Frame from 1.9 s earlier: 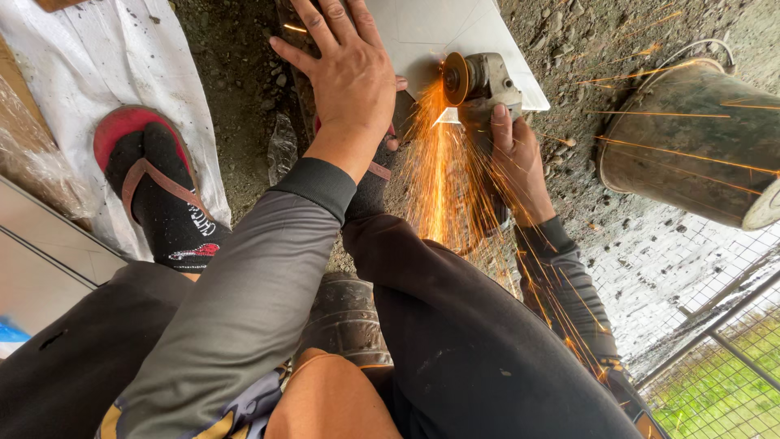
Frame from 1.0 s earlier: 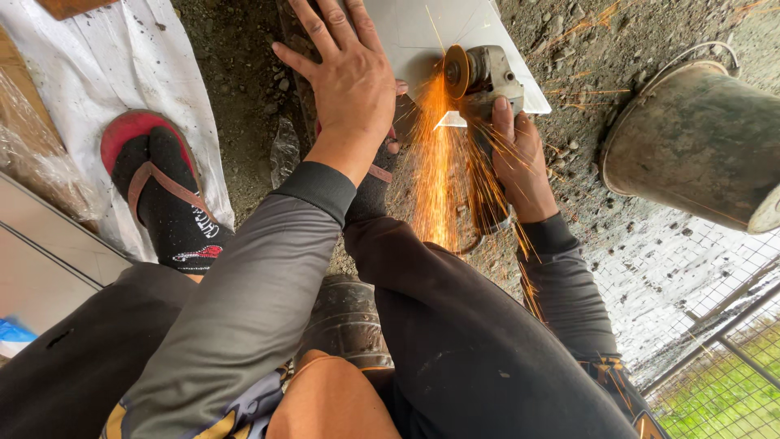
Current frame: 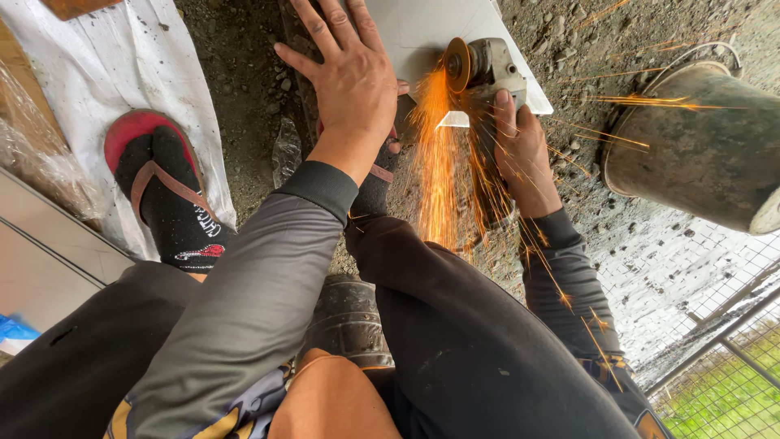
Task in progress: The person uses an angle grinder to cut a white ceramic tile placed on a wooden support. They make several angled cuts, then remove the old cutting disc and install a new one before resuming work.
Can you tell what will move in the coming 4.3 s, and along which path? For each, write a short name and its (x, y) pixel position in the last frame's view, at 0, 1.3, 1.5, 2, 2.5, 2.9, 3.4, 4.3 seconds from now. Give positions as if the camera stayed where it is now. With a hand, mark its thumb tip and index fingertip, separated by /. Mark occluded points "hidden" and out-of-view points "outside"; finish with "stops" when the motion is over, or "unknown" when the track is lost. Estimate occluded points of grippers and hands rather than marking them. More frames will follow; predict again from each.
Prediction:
angle grinder: (489, 118) (489, 157) (488, 155) (488, 157) (489, 155) (487, 131) (484, 145) (481, 150)
long silvery-white sheet: (439, 22) (442, 38) (444, 38) (441, 38) (444, 41) (457, 35) (436, 39) (399, 8)
right hand: (503, 95)/(493, 110) (498, 134)/(496, 151) (499, 133)/(496, 153) (498, 136)/(493, 151) (499, 130)/(491, 143) (497, 116)/(494, 122) (493, 122)/(488, 138) (492, 127)/(486, 146)

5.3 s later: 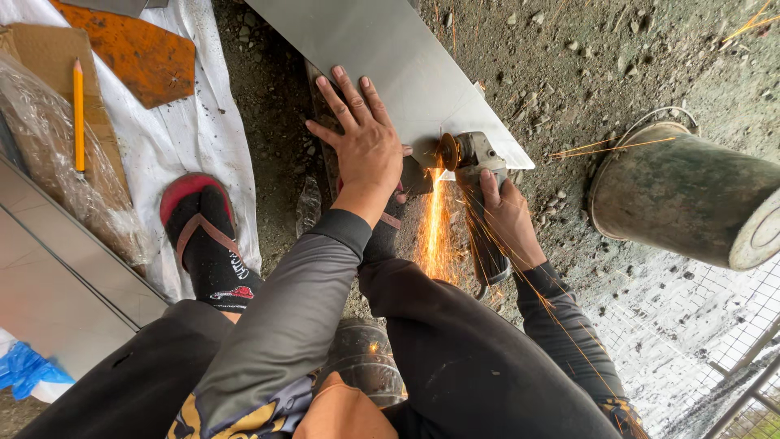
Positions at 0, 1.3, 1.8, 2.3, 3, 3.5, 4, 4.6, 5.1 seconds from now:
angle grinder: (480, 196) (477, 193) (477, 192) (477, 190) (476, 188) (477, 188) (475, 222) (487, 265) (498, 267)
long silvery-white sheet: (372, 55) (369, 54) (370, 56) (370, 57) (369, 56) (368, 57) (369, 50) (347, 17) (364, 5)
left hand: (411, 144)/(362, 79) (407, 146)/(364, 82) (412, 148)/(364, 83) (407, 143)/(364, 81) (410, 148)/(362, 83) (410, 147)/(362, 81) (411, 148)/(362, 78) (433, 70)/(435, 23) (457, 58)/(450, 41)
right hand: (487, 174)/(491, 191) (484, 170)/(482, 180) (484, 168)/(486, 192) (483, 167)/(485, 183) (481, 165)/(482, 173) (482, 163)/(487, 179) (485, 203)/(486, 221) (507, 258)/(486, 264) (523, 269)/(499, 267)

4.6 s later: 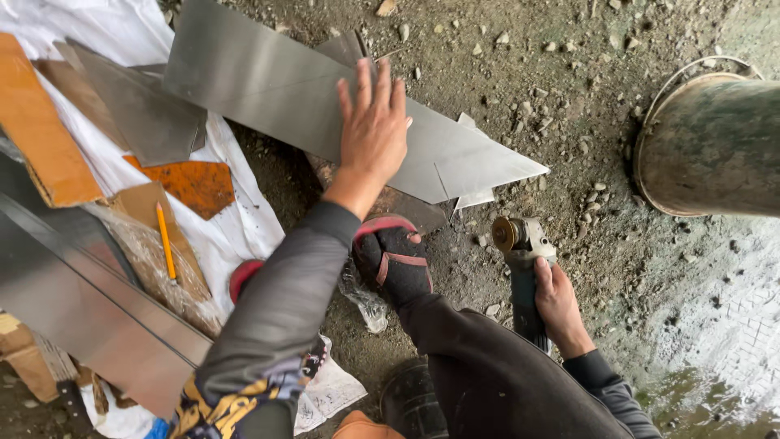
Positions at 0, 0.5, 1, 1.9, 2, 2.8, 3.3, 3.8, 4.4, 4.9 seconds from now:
angle grinder: (525, 268) (539, 267) (538, 258) (528, 241) (528, 239) (511, 246) (485, 239) (470, 218) (473, 213) (475, 214)
long silvery-white sheet: (323, 104) (331, 91) (221, 9) (443, 95) (451, 93) (462, 96) (462, 96) (450, 111) (446, 109) (460, 109)
left hand: (408, 115)/(397, 77) (424, 99)/(415, 87) outside (400, 152)/(414, 152) (414, 147)/(430, 151) (360, 186)/(333, 177) (331, 173)/(357, 122) (397, 217)/(391, 188) (405, 216)/(397, 186) (409, 207)/(404, 181)
right hand: (542, 257)/(527, 267) (565, 262)/(543, 265) (572, 250)/(543, 245) (561, 233)/(536, 226) (561, 230)/(534, 224) (540, 231)/(514, 229) (503, 222)/(487, 230) (476, 207)/(477, 207) (480, 198)/(481, 196) (490, 198)/(478, 205)

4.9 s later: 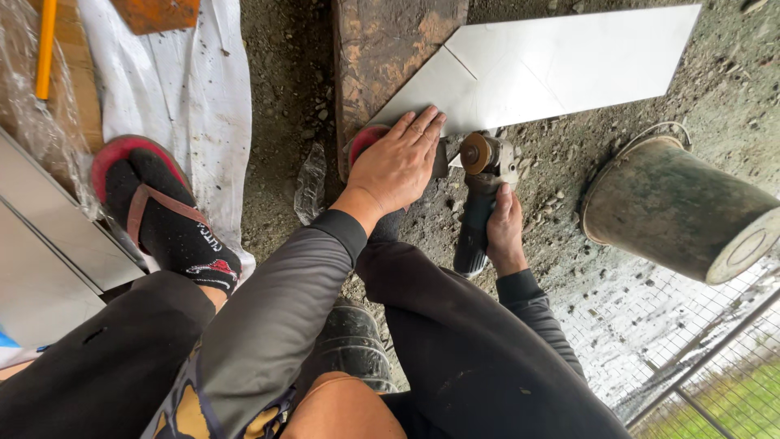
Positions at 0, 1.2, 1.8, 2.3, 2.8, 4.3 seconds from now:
angle grinder: (480, 195) (483, 191) (486, 179) (484, 174) (486, 171) (482, 178)
long silvery-white sheet: (542, 71) (542, 61) (550, 51) (549, 55) (543, 58) (541, 59)
right hand: (508, 185)/(485, 186) (505, 179)/(491, 178) (506, 169)/(494, 169) (505, 163)/(496, 166) (504, 159)/(492, 169) (499, 160)/(487, 180)

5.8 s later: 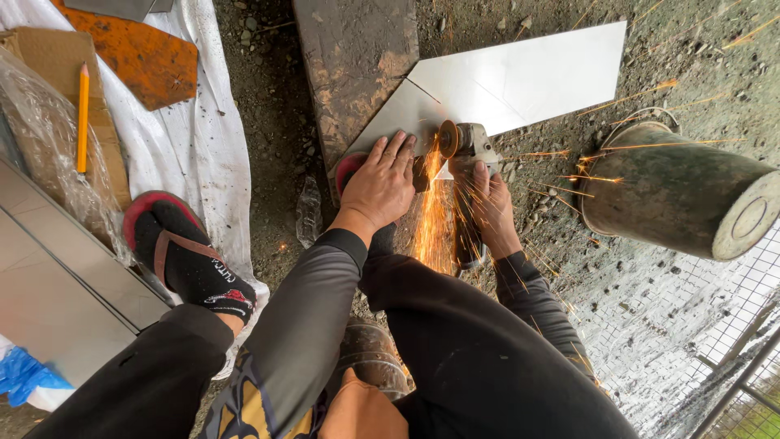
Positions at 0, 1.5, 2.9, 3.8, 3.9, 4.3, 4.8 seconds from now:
long silvery-white sheet: (500, 85) (499, 92) (500, 95) (502, 96) stops

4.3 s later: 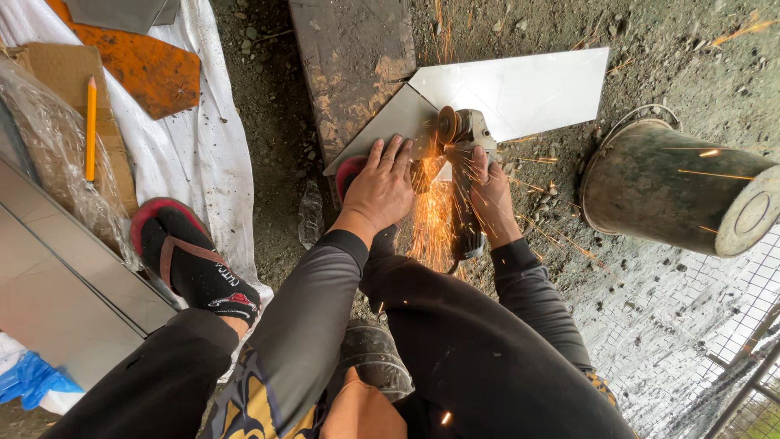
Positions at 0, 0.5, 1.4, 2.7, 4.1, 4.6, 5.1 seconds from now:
angle grinder: (466, 173) (465, 174) (464, 184) (482, 223) (485, 233) (472, 231) (478, 243)
long silvery-white sheet: (502, 95) (502, 98) (526, 105) (526, 105) (526, 105) (526, 105) (541, 108)
pointed grey sheet offcut: hidden hidden (396, 128) (344, 127) outside stops
left hand: (406, 184)/(401, 159) (406, 186)/(401, 159) (408, 184)/(403, 157) (264, 148)/(258, 148) outside (146, 61)/(128, 32) (497, 62)/(500, 42)
right hand: (481, 150)/(469, 164) (476, 151)/(470, 175) (491, 162)/(466, 172) (516, 217)/(473, 209) (519, 230)/(474, 225) (510, 220)/(460, 220) (520, 240)/(462, 231)

